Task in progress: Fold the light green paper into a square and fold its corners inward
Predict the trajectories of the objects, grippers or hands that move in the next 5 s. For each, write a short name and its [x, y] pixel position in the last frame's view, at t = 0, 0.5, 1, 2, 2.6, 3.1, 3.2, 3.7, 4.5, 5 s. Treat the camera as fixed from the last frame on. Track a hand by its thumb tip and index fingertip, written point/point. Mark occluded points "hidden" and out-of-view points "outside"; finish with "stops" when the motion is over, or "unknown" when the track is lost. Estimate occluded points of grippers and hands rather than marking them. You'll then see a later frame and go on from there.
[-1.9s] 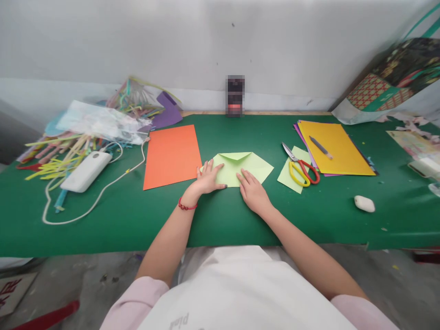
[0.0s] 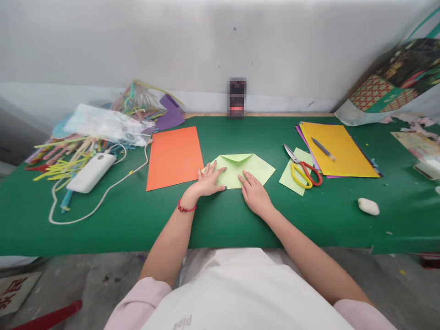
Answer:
left hand: [225, 188]/[225, 169] [222, 187]/[225, 170] [238, 184]/[239, 171] [240, 188]/[241, 172] [237, 202]/[235, 188] [238, 202]/[234, 189] [238, 202]/[232, 188] [237, 201]/[228, 188] [233, 163]/[234, 164] [237, 176]/[237, 163]
right hand: [242, 186]/[236, 176] [242, 186]/[236, 176] [241, 185]/[236, 176] [242, 186]/[236, 176] [242, 186]/[236, 176] [243, 186]/[237, 176] [243, 186]/[237, 176] [243, 186]/[237, 176] [243, 186]/[236, 176] [255, 182]/[246, 178]

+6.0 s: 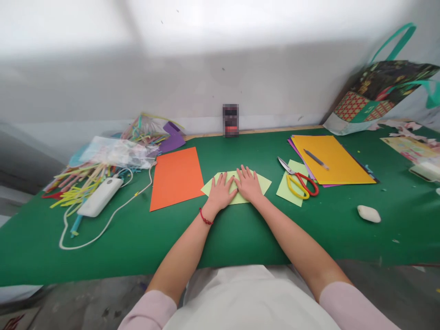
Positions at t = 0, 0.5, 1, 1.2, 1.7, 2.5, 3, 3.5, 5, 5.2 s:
left hand: [236, 188]/[232, 177] [234, 186]/[227, 175] [222, 178]/[218, 169] [216, 177]/[206, 170] [214, 177]/[209, 172] [230, 203]/[238, 201] [232, 202]/[237, 199] [232, 199]/[236, 197] [231, 204]/[235, 200] [232, 204]/[235, 197]
right hand: [235, 178]/[235, 169] [236, 177]/[235, 169] [244, 197]/[239, 185] [242, 200]/[238, 184] [242, 205]/[237, 197] [251, 203]/[238, 200] [247, 202]/[238, 201] [244, 199]/[235, 202] [247, 196]/[242, 197] [246, 195]/[240, 196]

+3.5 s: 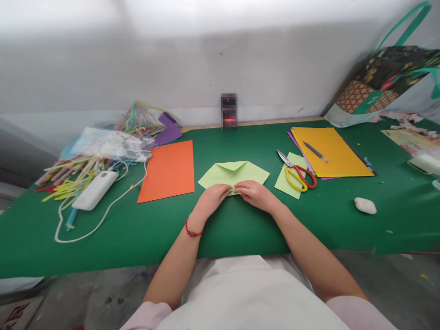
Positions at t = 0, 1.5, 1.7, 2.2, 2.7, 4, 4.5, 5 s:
left hand: [230, 193]/[234, 191] [229, 198]/[232, 194] [229, 197]/[233, 190] [230, 197]/[235, 191] [237, 198]/[236, 188] [229, 190]/[228, 198] [228, 191]/[228, 200] [229, 191]/[227, 189]
right hand: [241, 193]/[233, 195] [245, 190]/[239, 190] [244, 188]/[238, 190] [243, 188]/[239, 191] [241, 187]/[242, 187] stops

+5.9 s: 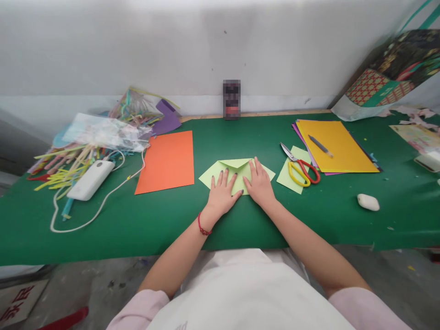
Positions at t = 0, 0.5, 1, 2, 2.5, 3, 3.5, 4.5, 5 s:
left hand: [241, 191]/[235, 175] [239, 189]/[235, 174] [237, 188]/[236, 175] [229, 193]/[235, 190] [231, 193]/[237, 188] [230, 192]/[239, 184] [231, 193]/[238, 185] [229, 180]/[226, 184] [228, 177]/[223, 178]
right hand: [243, 176]/[246, 161] [239, 179]/[237, 168] [240, 190]/[236, 180] [251, 190]/[244, 189] [249, 192]/[241, 190] [251, 190]/[240, 188] [248, 192]/[241, 188] [245, 179]/[247, 181] [247, 177]/[246, 178]

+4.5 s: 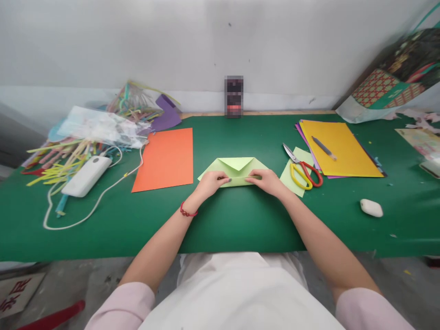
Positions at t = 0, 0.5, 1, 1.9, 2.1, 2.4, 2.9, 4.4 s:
folded light green paper: [236, 172] [237, 173] [237, 173] [237, 173] [237, 173] [237, 173] [237, 176] [236, 188]
left hand: [230, 180]/[226, 185] [228, 177]/[223, 178] [233, 179]/[236, 178] [232, 181]/[233, 177] [229, 179]/[232, 179] [227, 184]/[226, 181] [229, 191]/[234, 190] [233, 206]/[241, 198]
right hand: [246, 180]/[248, 182] [248, 178]/[247, 179] [248, 179]/[248, 180] [248, 179]/[248, 179] [248, 179]/[249, 179] [248, 179]/[250, 180] [251, 189]/[247, 190] [251, 194]/[252, 193]

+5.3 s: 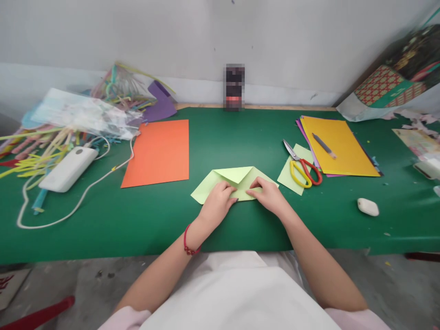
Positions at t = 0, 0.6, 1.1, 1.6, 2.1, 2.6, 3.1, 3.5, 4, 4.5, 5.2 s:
left hand: [235, 196]/[237, 192] [229, 203]/[232, 205] [228, 199]/[228, 205] [226, 194]/[231, 192] [225, 194]/[229, 188] [225, 195]/[233, 191] [225, 195]/[234, 191] [225, 194]/[233, 191] [240, 209]/[246, 195] [242, 210]/[242, 194] [230, 208]/[234, 210]
right hand: [248, 191]/[252, 191] [252, 203]/[251, 205] [253, 198]/[251, 202] [252, 192]/[253, 190] [252, 192]/[253, 191] [252, 192]/[254, 191] [252, 192]/[254, 191] [252, 192]/[253, 191] [251, 192]/[252, 190] [251, 192]/[253, 191] [251, 206]/[247, 206]

